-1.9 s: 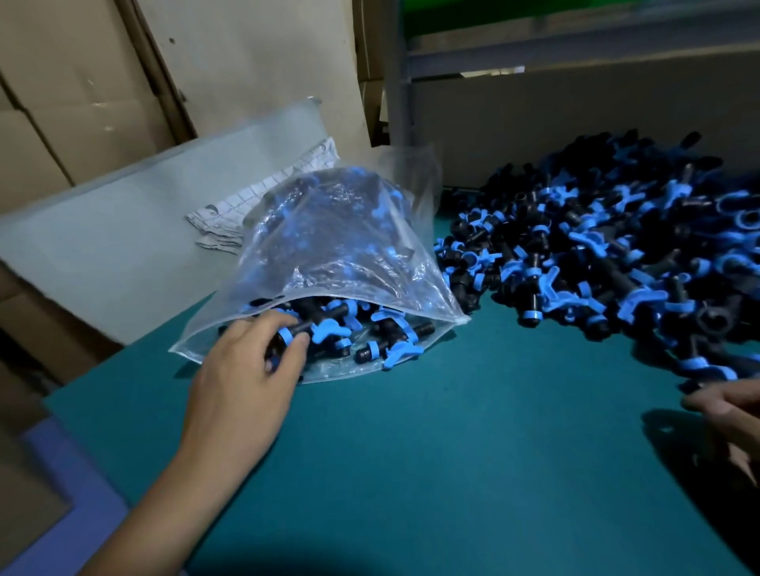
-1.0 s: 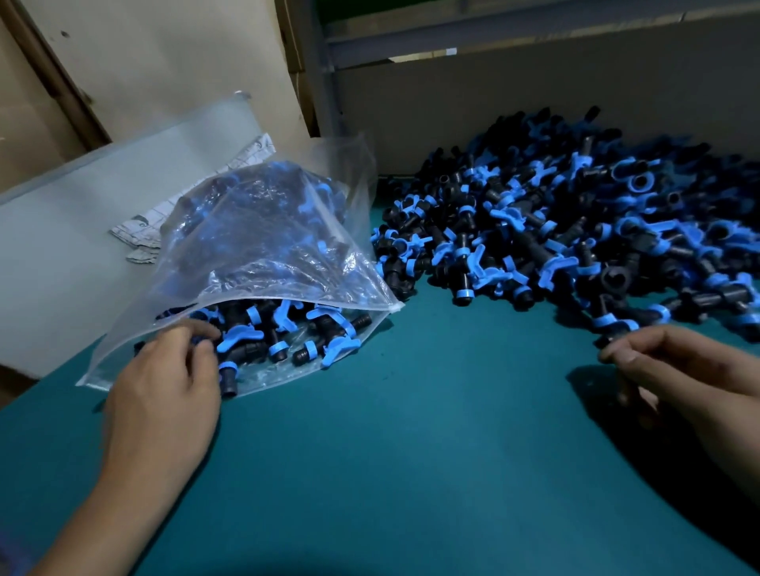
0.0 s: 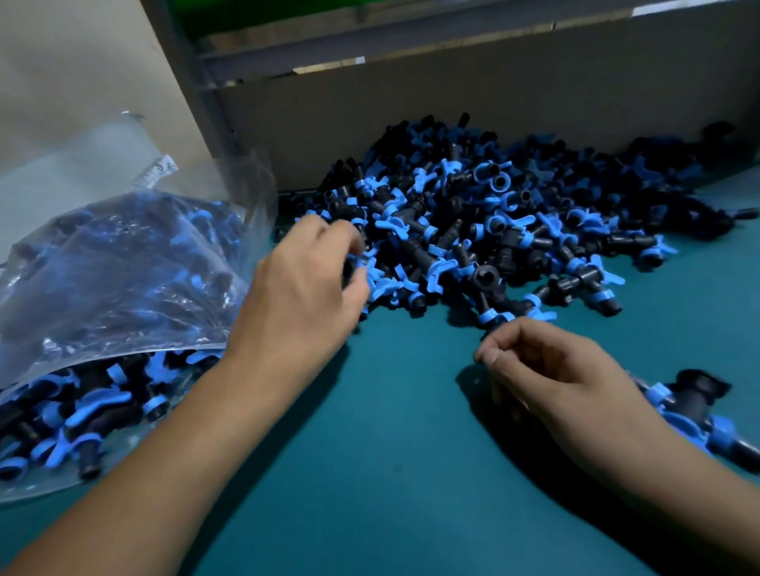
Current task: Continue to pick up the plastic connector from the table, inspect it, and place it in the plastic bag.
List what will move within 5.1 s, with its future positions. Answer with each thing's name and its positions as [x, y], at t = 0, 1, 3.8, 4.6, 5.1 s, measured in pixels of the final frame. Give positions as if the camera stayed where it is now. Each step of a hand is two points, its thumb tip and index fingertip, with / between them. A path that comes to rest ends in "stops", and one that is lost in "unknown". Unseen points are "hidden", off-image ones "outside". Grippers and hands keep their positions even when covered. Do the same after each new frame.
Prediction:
black and blue plastic connector: hidden [478, 345] [103, 405] [45, 384] [95, 373]
left hand: [353, 262]/[353, 250] [435, 347]/[441, 371] [87, 392]/[101, 401] [24, 366]/[38, 363] unknown
right hand: [483, 353]/[485, 364] [497, 344]/[486, 337] [482, 335]/[483, 340] [473, 367]/[472, 367] [467, 371]/[469, 382]

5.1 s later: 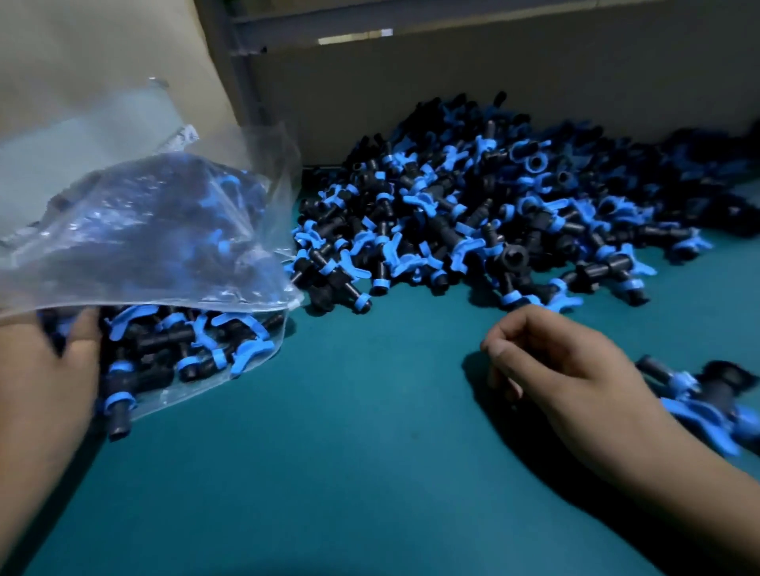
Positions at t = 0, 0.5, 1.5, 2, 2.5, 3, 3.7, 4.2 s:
black and blue plastic connector: [463, 249] [463, 249] [459, 321] [514, 364] [478, 294] [515, 317] [514, 314] [505, 312]
right hand: [491, 346]/[492, 358] [498, 343]/[502, 360] [494, 345]/[493, 355] [500, 378]/[482, 334] [532, 317]/[522, 336] [548, 297]/[541, 318] [550, 300]/[543, 312] [538, 323]/[542, 319]

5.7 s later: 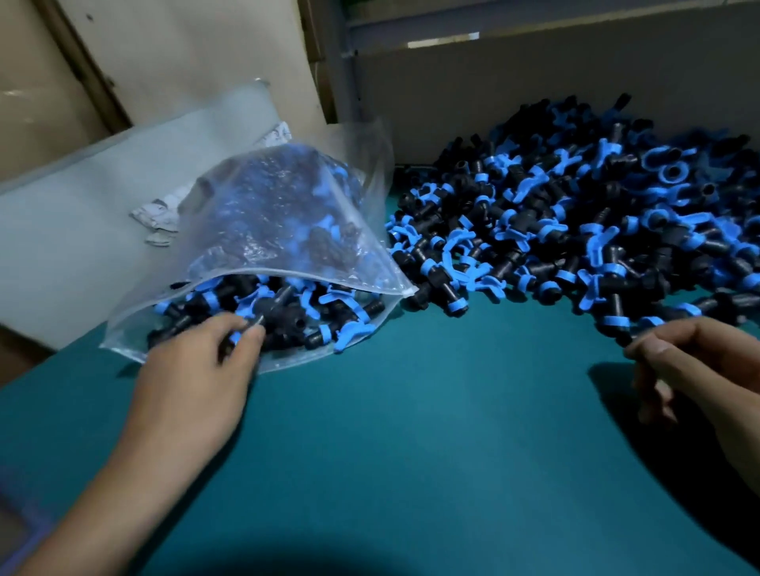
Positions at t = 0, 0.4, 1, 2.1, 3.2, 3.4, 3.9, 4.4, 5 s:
black and blue plastic connector: [617, 289] [617, 289] [617, 289] [631, 315] [611, 335] [613, 325] [607, 335] [628, 332] hidden
left hand: [261, 323]/[258, 335] [272, 282]/[247, 291] [572, 297]/[565, 228] [595, 369]/[627, 356] [583, 340]/[584, 331] [579, 318]/[593, 304] [573, 321]/[584, 313] [589, 309]/[548, 355] unknown
right hand: [676, 336]/[629, 348] [656, 335]/[616, 349] [645, 338]/[645, 360] [656, 337]/[658, 340] [632, 348]/[630, 323] [660, 346]/[668, 332] [636, 362]/[656, 337] [674, 327]/[652, 334] unknown

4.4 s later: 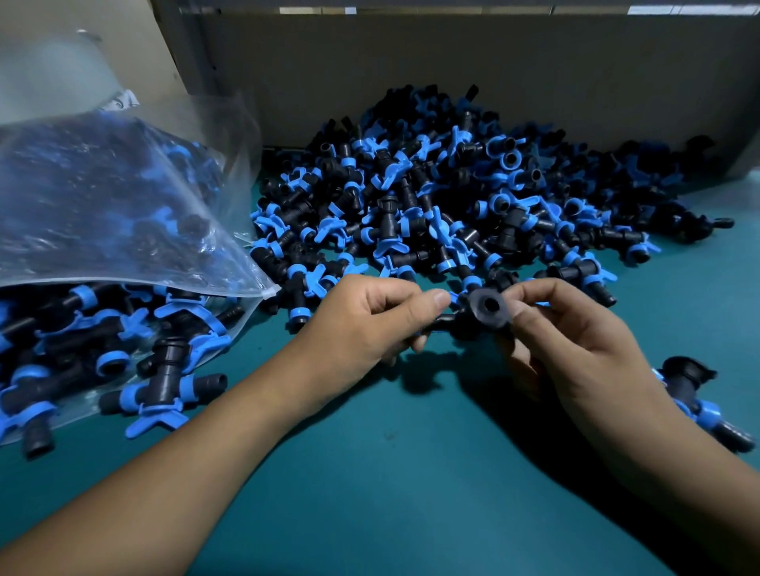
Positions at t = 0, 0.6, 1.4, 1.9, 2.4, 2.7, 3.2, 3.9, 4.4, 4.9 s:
black and blue plastic connector: [480, 312] hidden hidden [100, 320] hidden hidden hidden hidden hidden hidden
black and blue plastic connector: [163, 390] [163, 390] [163, 390] [163, 390] [148, 350] [140, 327] [157, 324] [159, 333] [160, 340] [160, 340]
black and blue plastic connector: [299, 289] [299, 289] [299, 289] [299, 289] [299, 289] [299, 289] [299, 289] [309, 299] [316, 308] [376, 318]

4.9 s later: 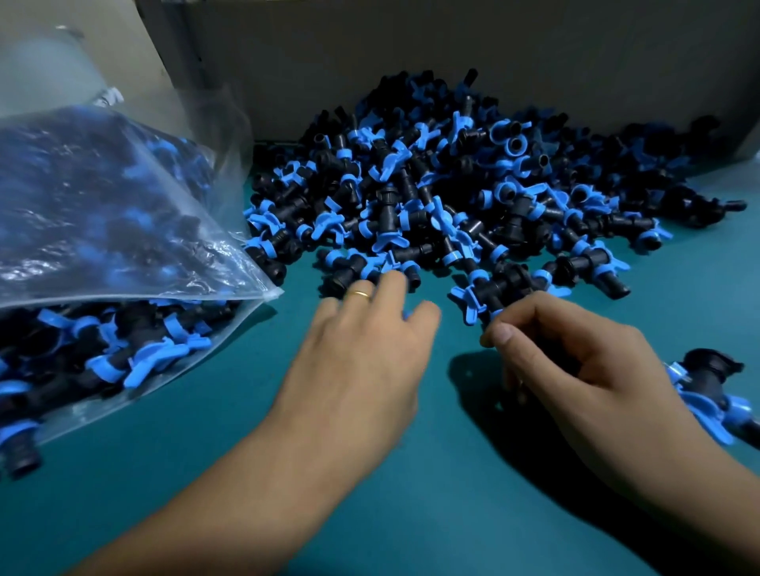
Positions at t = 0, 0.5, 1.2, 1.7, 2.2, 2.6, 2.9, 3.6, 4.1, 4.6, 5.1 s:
black and blue plastic connector: [381, 320] [457, 330] [467, 315] [466, 318] [463, 315] [454, 325] [474, 319] [466, 335] [448, 378] [439, 370] [470, 326]
left hand: [399, 353]/[416, 330] [432, 328]/[446, 301] [436, 323]/[432, 304] [428, 330]/[427, 313] [422, 303]/[411, 333] [417, 282]/[400, 365] [440, 325]/[432, 341] [461, 333]/[441, 339] [457, 309]/[397, 370] [428, 283]/[383, 366] [452, 316]/[449, 313]
right hand: [498, 333]/[493, 341] [479, 345]/[480, 333] [513, 320]/[502, 315] [510, 320]/[501, 315] [505, 326]/[497, 303] [504, 335]/[499, 331] [523, 319]/[514, 310] [483, 358]/[482, 333] [447, 419]/[493, 403] [447, 408]/[485, 382] [492, 359]/[510, 371]

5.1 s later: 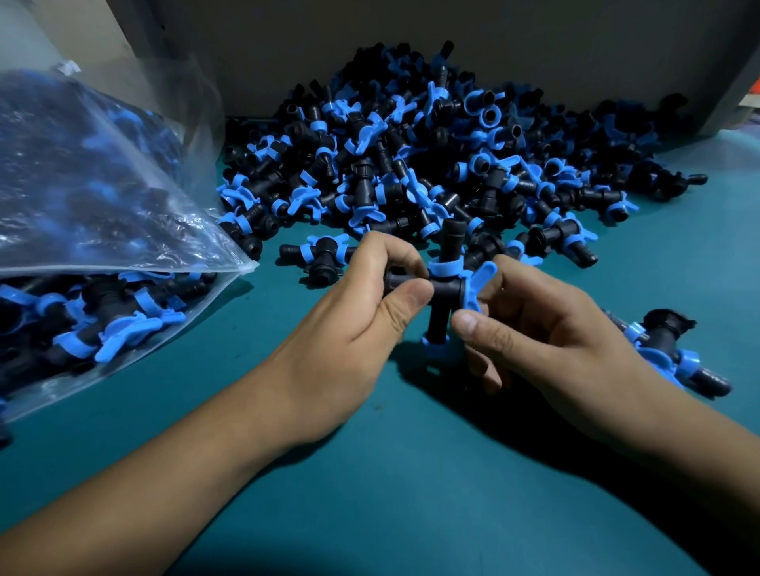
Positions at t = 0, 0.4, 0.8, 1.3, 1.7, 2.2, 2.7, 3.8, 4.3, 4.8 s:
black and blue plastic connector: [444, 292] [431, 313] [434, 303] [430, 301] [428, 296] [426, 294] [457, 286] [457, 285] [480, 310] [501, 318]
left hand: [424, 278]/[423, 278] [412, 270]/[393, 309] [393, 266]/[422, 282] [398, 262]/[403, 297] [399, 255]/[391, 296] [396, 249]/[395, 294] [439, 282]/[436, 281] [441, 300]/[439, 284] [477, 353]/[470, 257] [464, 297]/[465, 279]
right hand: [463, 320]/[481, 332] [456, 336]/[465, 348] [452, 326]/[468, 340] [458, 325]/[464, 316] [454, 324]/[460, 303] [449, 315]/[462, 299] [483, 274]/[471, 323] [476, 271]/[478, 351] [492, 262]/[484, 362] [497, 269]/[502, 346]

